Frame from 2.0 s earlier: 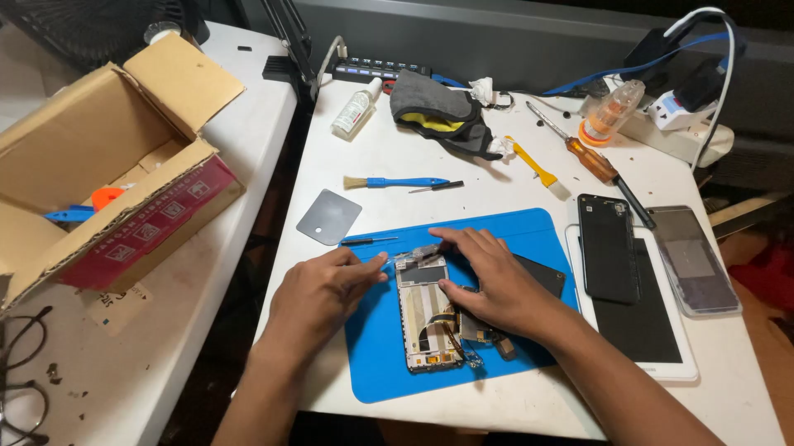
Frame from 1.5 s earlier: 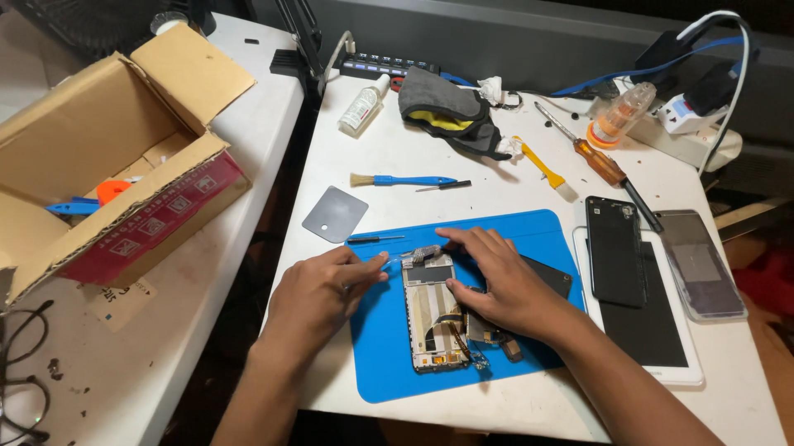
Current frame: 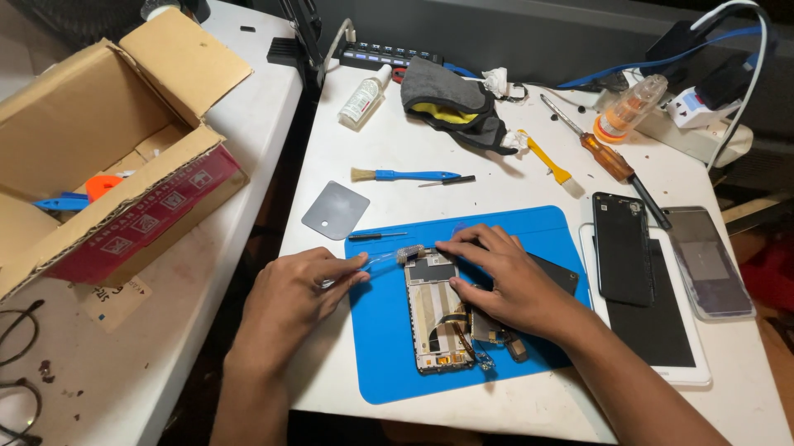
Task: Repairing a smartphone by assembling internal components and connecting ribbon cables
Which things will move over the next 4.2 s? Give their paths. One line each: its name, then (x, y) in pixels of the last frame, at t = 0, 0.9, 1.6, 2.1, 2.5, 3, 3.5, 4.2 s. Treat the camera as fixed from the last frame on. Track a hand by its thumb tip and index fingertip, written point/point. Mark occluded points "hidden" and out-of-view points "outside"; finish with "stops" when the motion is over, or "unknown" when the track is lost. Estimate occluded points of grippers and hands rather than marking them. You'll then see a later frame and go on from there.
clear pen with blue cap: (347, 273) (352, 277) (355, 280) (360, 291) (308, 277) stops
left hand: (360, 271)/(364, 266) (371, 285)/(374, 263) (377, 282)/(376, 268) (377, 291)/(387, 285) (426, 258)/(426, 247) (424, 251)/(425, 244) (417, 250)/(427, 242) (419, 252)/(422, 247)
right hand: (454, 281)/(440, 249) (453, 283)/(445, 267) (451, 285)/(432, 254) (451, 283)/(433, 257) (454, 284)/(444, 268) stops

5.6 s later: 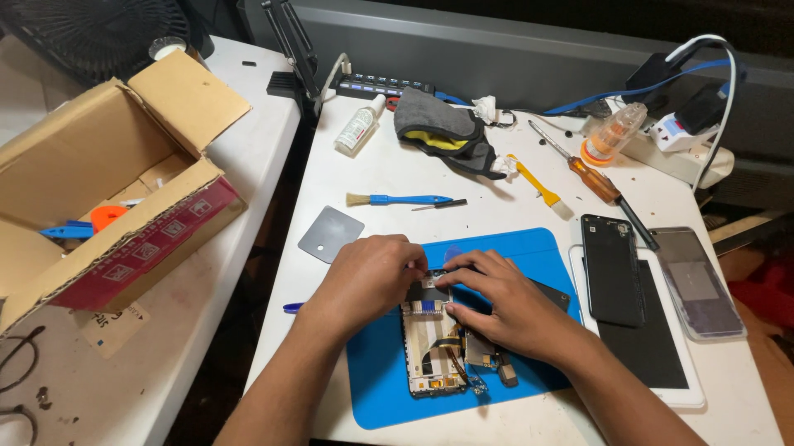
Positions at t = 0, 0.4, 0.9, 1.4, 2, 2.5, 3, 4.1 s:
right hand: (448, 306)/(440, 288) (447, 306)/(439, 287) (448, 304)/(440, 289) (450, 301)/(443, 293) (452, 298)/(443, 289) (477, 277)/(478, 254) (474, 275)/(477, 258) (477, 266)/(477, 262)

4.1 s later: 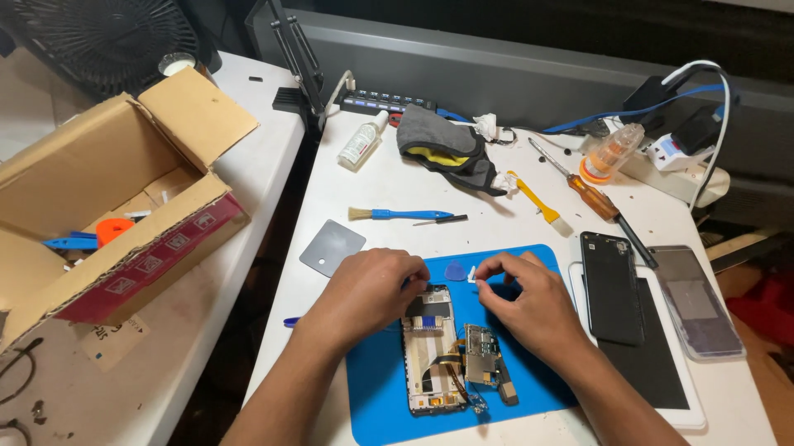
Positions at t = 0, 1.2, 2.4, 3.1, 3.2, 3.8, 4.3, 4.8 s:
left hand: (414, 283)/(423, 278) (385, 272)/(395, 265) (408, 259)/(423, 256) (413, 255)/(410, 257) (408, 258)/(409, 255) (405, 263)/(408, 257) (402, 268)/(413, 258) (462, 294)/(470, 283)
right hand: (478, 283)/(478, 278) (474, 298)/(474, 285) (478, 292)/(473, 288) (476, 297)/(474, 282) (478, 301)/(471, 283) (483, 294)/(469, 283) (480, 297)/(467, 287) (475, 296)/(477, 289)

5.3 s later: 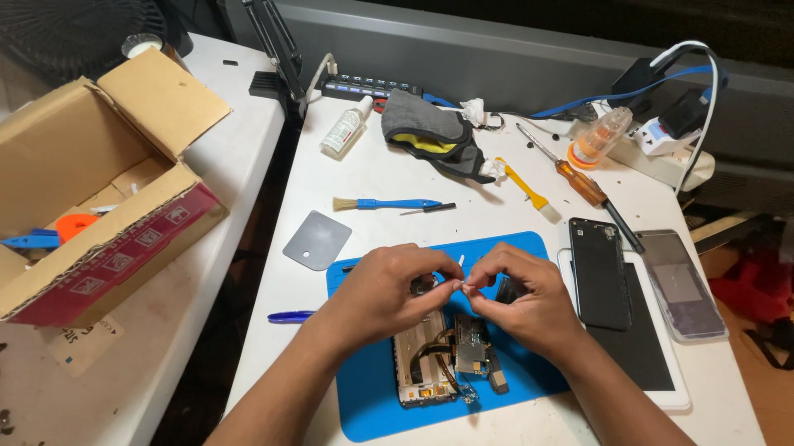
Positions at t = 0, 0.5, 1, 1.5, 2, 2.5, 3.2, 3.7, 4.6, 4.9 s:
small white plastic strip: (463, 285) (453, 279) (464, 275) (463, 277) (463, 277) (465, 269) hidden hidden hidden hidden
left hand: (454, 284)/(463, 278) (453, 276)/(452, 270) (430, 265)/(437, 255) (413, 259)/(424, 253) (418, 272)/(430, 262) (433, 273)/(443, 265) (426, 276)/(437, 264) (423, 274)/(438, 264) (418, 284)/(431, 275) (421, 282)/(434, 273)
right hand: (464, 289)/(470, 287) (456, 282)/(462, 268) (468, 279)/(466, 274) (491, 262)/(485, 253) (470, 271)/(470, 257) (473, 272)/(470, 263) (462, 283)/(458, 266) (452, 298)/(448, 261) (453, 290)/(446, 268) (453, 285)/(447, 267)

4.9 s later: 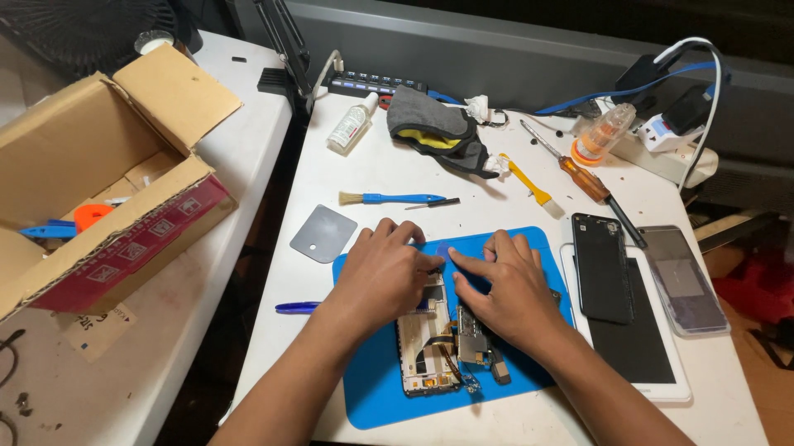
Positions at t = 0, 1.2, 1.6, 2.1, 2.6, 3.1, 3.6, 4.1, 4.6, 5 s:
left hand: (424, 275)/(437, 266) (413, 256)/(424, 252) (413, 263)/(422, 259) (431, 272)/(435, 265) (445, 277)/(451, 269) (435, 276)/(435, 268) (414, 269)/(415, 265) (416, 265)/(420, 264) (441, 271)/(449, 263) (448, 280)/(454, 275)
right hand: (456, 278)/(450, 260) (476, 269)/(480, 269) (476, 265)/(480, 267) (466, 277)/(465, 270) (465, 276)/(462, 275) (476, 277)/(471, 259) (480, 277)/(472, 264) (475, 273)/(478, 275) (464, 279)/(462, 277) (470, 277)/(465, 277)

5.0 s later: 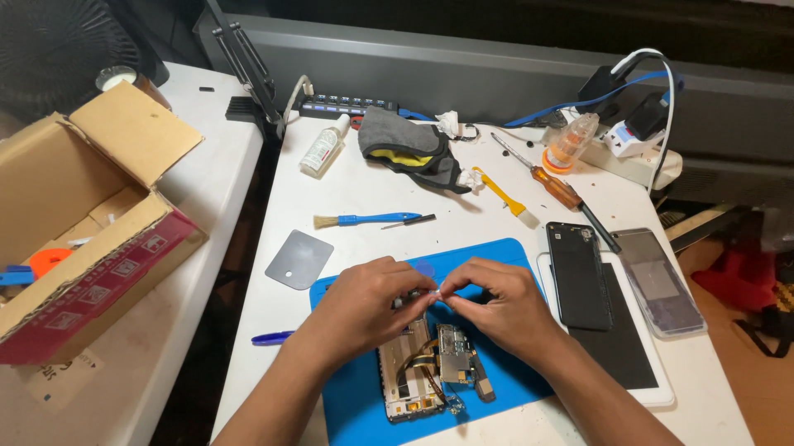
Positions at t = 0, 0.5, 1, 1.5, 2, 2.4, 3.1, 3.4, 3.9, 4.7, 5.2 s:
small white plastic strip: (438, 294) (435, 290) (416, 277) (430, 289) (430, 289) (419, 285) (434, 289) stops
left hand: (426, 299)/(432, 293) (425, 295)/(426, 290) (409, 283)/(404, 278) (421, 299)/(420, 291) (416, 300)/(422, 290) (418, 295)/(411, 288) (388, 274)/(400, 269) (395, 283)/(399, 275) (404, 281)/(397, 275) (390, 285)/(401, 273) (390, 288)/(397, 280)
right hand: (448, 294)/(442, 295) (436, 296)/(436, 289) (447, 287)/(437, 279) (442, 289)/(432, 287) (440, 290)/(432, 289) (439, 286)/(432, 276) (459, 269)/(451, 264) (455, 279)/(443, 272) (447, 293)/(441, 283) (465, 290)/(459, 281) (484, 319)/(481, 284)

